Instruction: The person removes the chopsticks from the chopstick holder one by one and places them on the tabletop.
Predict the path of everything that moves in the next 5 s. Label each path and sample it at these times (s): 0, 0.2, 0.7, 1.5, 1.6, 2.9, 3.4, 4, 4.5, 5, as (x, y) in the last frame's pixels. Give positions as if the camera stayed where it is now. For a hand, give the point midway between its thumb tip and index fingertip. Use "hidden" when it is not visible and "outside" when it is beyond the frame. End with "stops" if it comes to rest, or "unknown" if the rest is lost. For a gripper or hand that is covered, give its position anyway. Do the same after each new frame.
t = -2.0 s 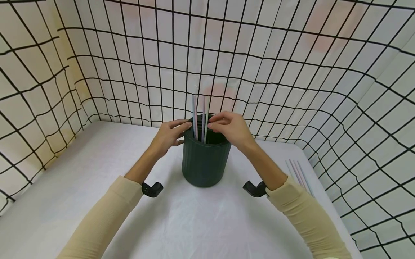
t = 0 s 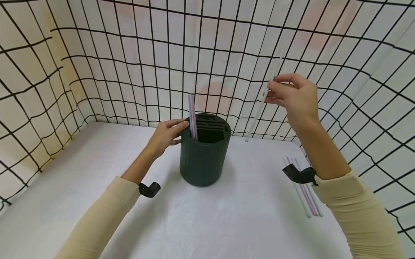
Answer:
pale green chopstick: (264, 99) (278, 105) (289, 136) (294, 171) (295, 178) (291, 185) stops
right hand: (272, 83) (283, 93) (293, 121) (296, 156) (294, 161) (288, 172) (290, 164) (255, 123) (208, 120) (197, 125)

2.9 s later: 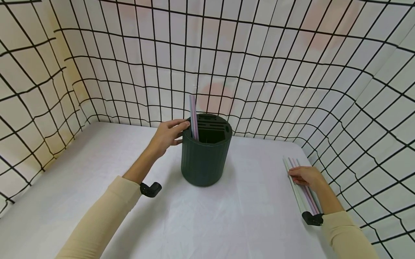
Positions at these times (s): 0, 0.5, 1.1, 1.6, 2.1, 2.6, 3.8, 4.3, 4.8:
light purple chopstick: (195, 117) (195, 117) (195, 117) (195, 117) (195, 117) (196, 116) (252, 91) (270, 126) (281, 157)
right hand: (289, 173) (291, 165) (257, 124) (209, 120) (199, 125) (200, 122) (258, 81) (271, 112) (280, 141)

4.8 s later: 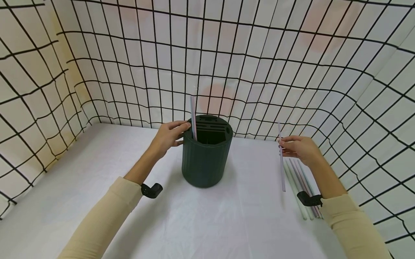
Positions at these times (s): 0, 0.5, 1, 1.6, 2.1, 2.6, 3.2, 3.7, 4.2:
light purple chopstick: (281, 158) (286, 177) (289, 183) (288, 187) stops
right hand: (281, 142) (285, 159) (285, 170) (284, 173) (286, 167) (259, 133) (205, 122) (196, 124) (200, 119)

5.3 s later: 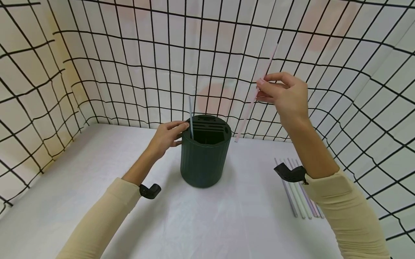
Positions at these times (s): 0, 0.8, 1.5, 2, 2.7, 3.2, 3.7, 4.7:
pink chopstick: (257, 92) (282, 139) (284, 178) (283, 187) stops
right hand: (262, 81) (284, 121) (280, 158) (278, 169) (278, 170) (280, 163) (260, 128) (195, 124)

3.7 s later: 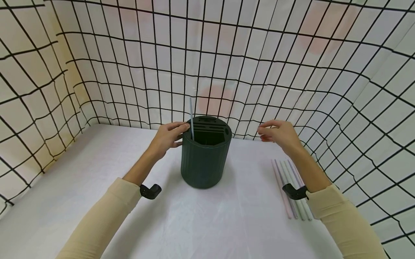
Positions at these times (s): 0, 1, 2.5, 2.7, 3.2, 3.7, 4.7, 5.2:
light blue chopstick: (192, 119) (192, 119) (235, 89) (249, 89) (267, 116) (276, 146) (278, 183) (277, 186)
right hand: (260, 129) (196, 125) (239, 81) (255, 78) (273, 100) (278, 131) (276, 168) (276, 172)

